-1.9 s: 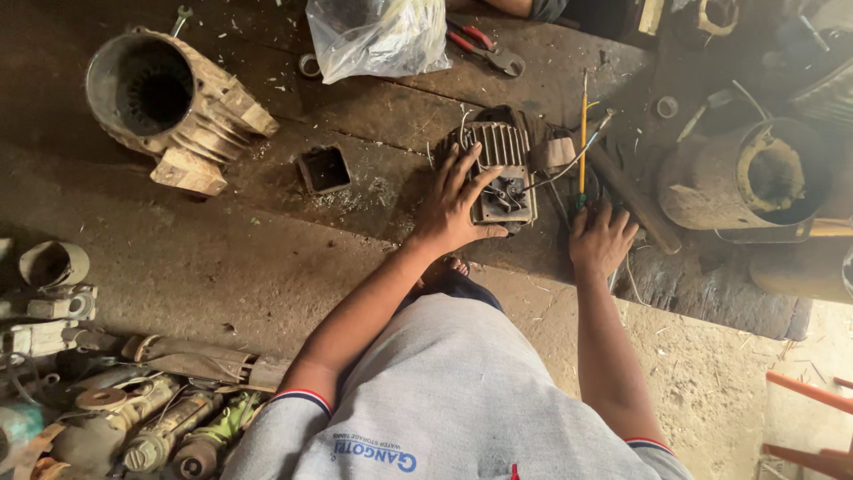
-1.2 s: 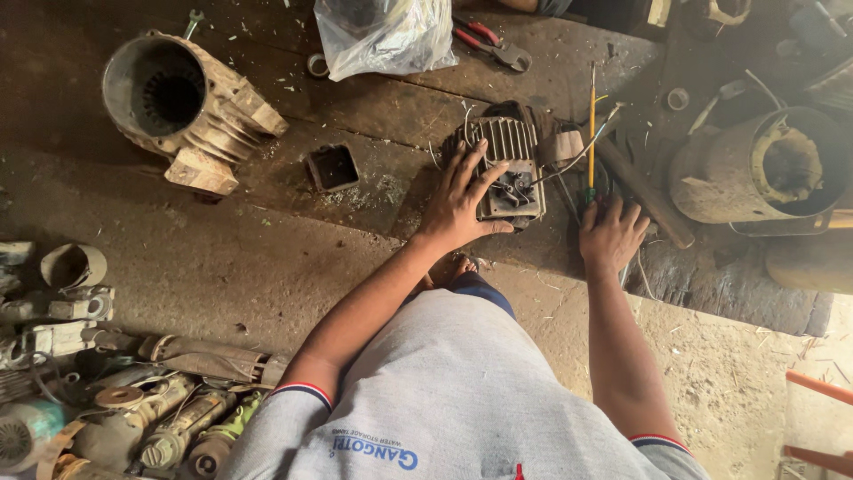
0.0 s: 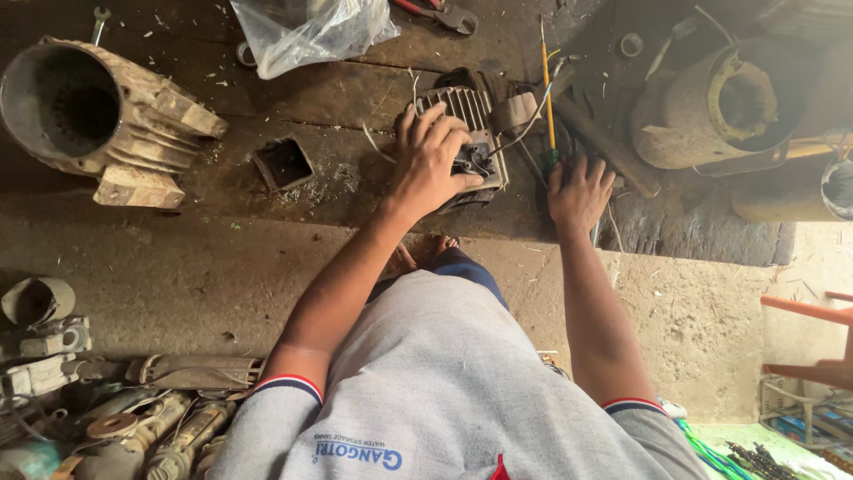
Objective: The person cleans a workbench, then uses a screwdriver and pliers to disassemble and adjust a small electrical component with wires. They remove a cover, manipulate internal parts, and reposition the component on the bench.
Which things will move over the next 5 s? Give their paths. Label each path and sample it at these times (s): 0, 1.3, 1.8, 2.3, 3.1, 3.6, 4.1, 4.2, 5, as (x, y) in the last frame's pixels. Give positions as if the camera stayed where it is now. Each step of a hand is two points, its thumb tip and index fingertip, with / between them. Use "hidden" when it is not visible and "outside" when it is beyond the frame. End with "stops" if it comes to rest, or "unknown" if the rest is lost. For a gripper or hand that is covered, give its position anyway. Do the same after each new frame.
dark-handled cutting pliers: hidden hidden hidden hidden hidden hidden (488, 41) (482, 49) (650, 144)
left hand: (480, 183)/(468, 140) (473, 181)/(461, 147) (478, 181)/(461, 159) (474, 179)/(453, 158) (476, 176)/(457, 156) (485, 174)/(464, 154) (473, 177)/(457, 154) (472, 177)/(455, 154) (479, 174)/(461, 146)
right hand: (558, 164)/(581, 154) (559, 165)/(579, 155) (563, 167)/(582, 158) (563, 172)/(584, 158) (564, 110)/(581, 85) (516, 58)/(520, 43) (501, 60)/(487, 36) (498, 54)/(490, 46) (640, 167)/(631, 155)

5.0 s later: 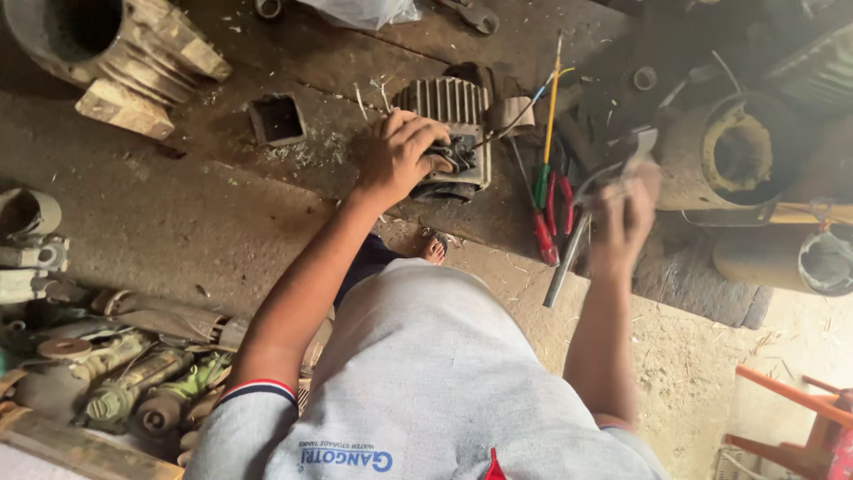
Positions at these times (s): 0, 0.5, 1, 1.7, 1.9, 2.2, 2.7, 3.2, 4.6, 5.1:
black terminal block with wires: (454, 155) (454, 154) (456, 151) (459, 148) (458, 151) (459, 150) (457, 152) (457, 146) (460, 145) (427, 137)
dark-handled cutting pliers: (624, 167) (458, 202) (456, 204) (462, 196) (451, 206) (453, 205) (448, 216) (493, 183) (501, 193) (510, 222)
left hand: (455, 167)/(443, 135) (446, 158)/(437, 140) (443, 152)/(435, 144) (446, 155)/(457, 149) (445, 160)/(449, 160) (445, 159)/(446, 160) (436, 153)/(441, 152) (448, 147)/(447, 136) (456, 149)/(450, 142) (426, 151)/(425, 116)
right hand: (609, 187)/(605, 175) (476, 221)/(458, 209) (464, 221)/(429, 215) (455, 214)/(446, 221) (469, 202)/(444, 207) (472, 199)/(437, 211) (440, 234)/(446, 242) (483, 218)/(490, 195) (491, 224)/(490, 230) (497, 231)/(502, 233)

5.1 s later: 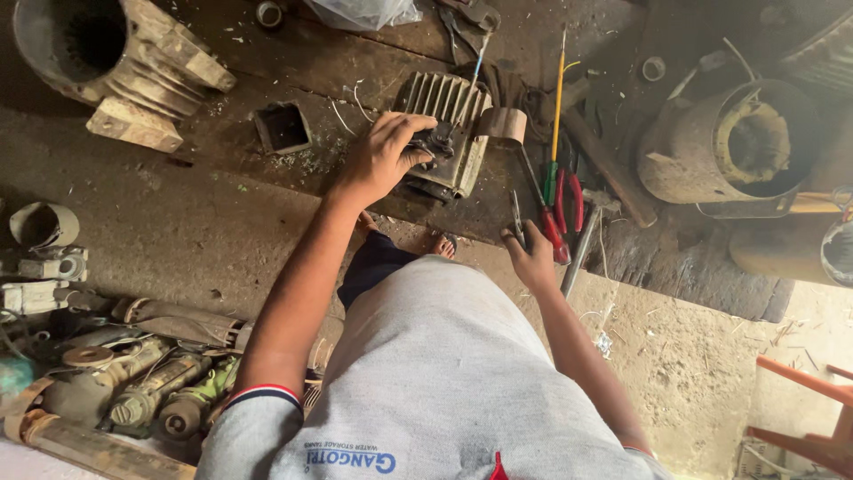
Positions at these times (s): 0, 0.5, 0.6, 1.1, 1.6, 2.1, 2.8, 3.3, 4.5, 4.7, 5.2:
small finned motor housing with curved clamp: (446, 131) (432, 141) (432, 141) (432, 141) (432, 141) (484, 130) (491, 139) (514, 137) (505, 139) stops
black terminal block with wires: (432, 143) (307, 103) (274, 105) (291, 141) (340, 140) stops
dark-handled cutting pliers: (518, 224) (514, 221) (513, 217) (505, 225) (527, 196) (555, 202) stops
red-handled screwdriver: (544, 209) (544, 209) (544, 209) (544, 209) (544, 209) (544, 209) (544, 209) (598, 209) (612, 176) (609, 171) (616, 128)
left hand: (432, 157)/(430, 122) (322, 118)/(292, 106) (283, 116)/(252, 105) (304, 161)/(293, 144) (474, 161)/(470, 129) (569, 138)/(551, 119) (462, 123)/(461, 80) (495, 172)/(472, 106) (513, 158)/(479, 110) (511, 159)/(479, 111) (521, 163)/(478, 106)
right hand: (505, 234)/(511, 235) (503, 232)/(511, 230) (502, 230)/(514, 230) (497, 238)/(519, 230) (517, 218)/(543, 195) (480, 192)/(526, 163) (454, 196)/(502, 157) (590, 238)/(609, 219) (736, 230)/(688, 205) (732, 223)/(685, 203) (736, 113)/(699, 120)

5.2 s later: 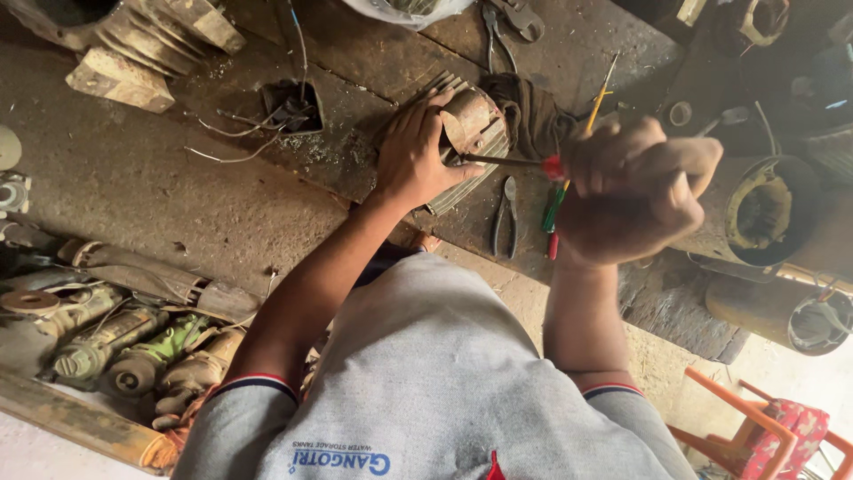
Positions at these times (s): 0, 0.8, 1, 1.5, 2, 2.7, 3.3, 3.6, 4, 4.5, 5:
red-handled screwdriver: (556, 167) (554, 175) (560, 159) (555, 170) (562, 201) (566, 173) (560, 163) (558, 174) (547, 179) (554, 186) (546, 188)
left hand: (482, 170)/(446, 103) (476, 167)/(449, 106) (476, 165)/(448, 106) (474, 163)/(449, 107) (476, 164)/(449, 106) (469, 160)/(446, 107) (477, 158)/(441, 93) (472, 165)/(467, 150) stops
right hand: (683, 170)/(648, 169) (677, 171)/(605, 183) (683, 158)/(622, 173) (683, 154)/(644, 160) (686, 245)/(639, 228) (706, 185)/(660, 180) (689, 181)/(660, 151) (671, 205)/(646, 175) (632, 213)/(628, 189) (660, 226)/(643, 205) (649, 226)/(631, 205)

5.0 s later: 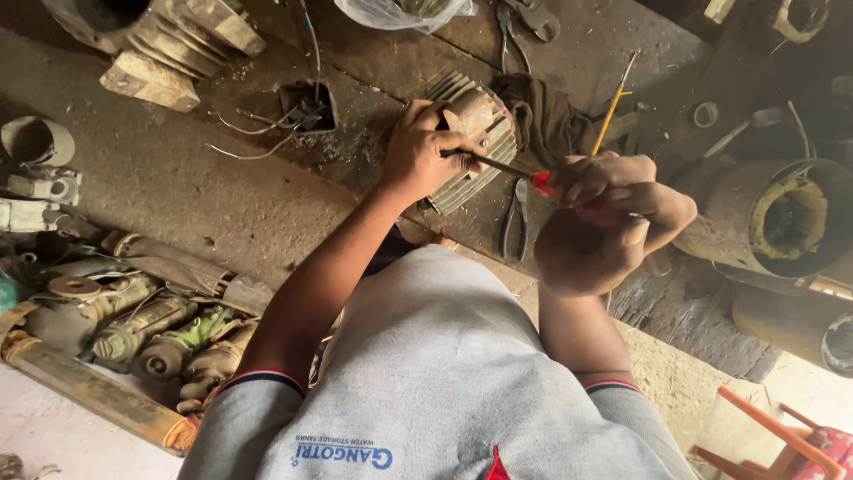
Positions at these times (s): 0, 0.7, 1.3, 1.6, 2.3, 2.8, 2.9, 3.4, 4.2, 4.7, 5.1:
red-handled screwdriver: (545, 181) (561, 163) (552, 163) (551, 162) (546, 160) (556, 170) (564, 149) (563, 147) (563, 161) (563, 167) (598, 177)
left hand: (483, 169)/(481, 146) (479, 176)/(469, 133) (478, 173)/(469, 128) (479, 174)/(466, 135) (477, 168)/(464, 130) (481, 167)/(476, 129) (481, 165)/(481, 134) (480, 163)/(479, 133) (476, 158)/(483, 133) (477, 159)/(481, 135) (478, 163)/(481, 142)
right hand: (648, 222)/(632, 200) (671, 180)/(638, 167) (645, 139)/(607, 158) (654, 128)/(624, 122) (675, 111)/(605, 136) (675, 160)/(649, 119) (691, 143)/(673, 103) (704, 130)/(636, 107) (727, 136)/(659, 107) (710, 196)/(671, 132) (759, 249)/(687, 182)

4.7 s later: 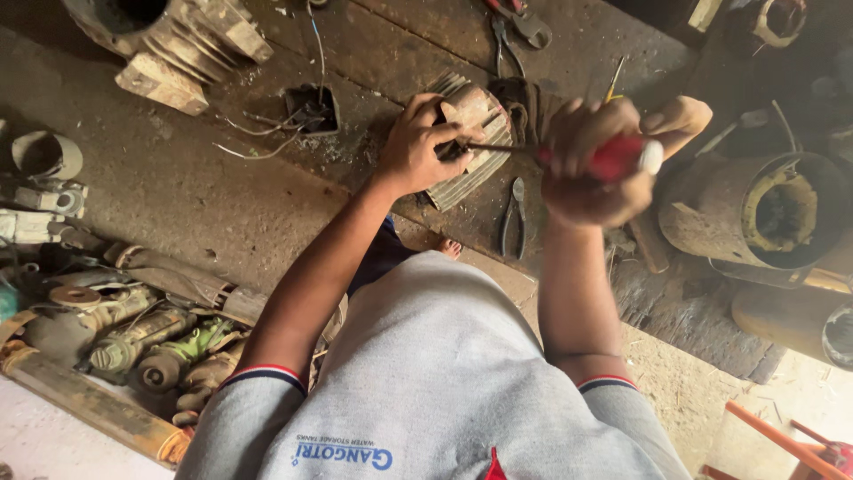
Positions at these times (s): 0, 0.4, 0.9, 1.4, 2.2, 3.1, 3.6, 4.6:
red-handled screwdriver: (546, 153) (582, 163) (571, 155) (567, 145) (554, 145) (569, 137) (592, 142) (570, 143)
left hand: (469, 159)/(472, 135) (470, 162)/(472, 142) (473, 156)/(457, 138) (474, 145)/(455, 130) (462, 135)/(460, 98) (460, 138)/(449, 121) stops
right hand: (688, 174)/(647, 114) (739, 224)/(667, 163) (717, 186)/(642, 149) (705, 166)/(649, 126) (673, 113)/(629, 106) (694, 124)/(678, 96) (729, 141)/(702, 114) (702, 119)/(639, 130)

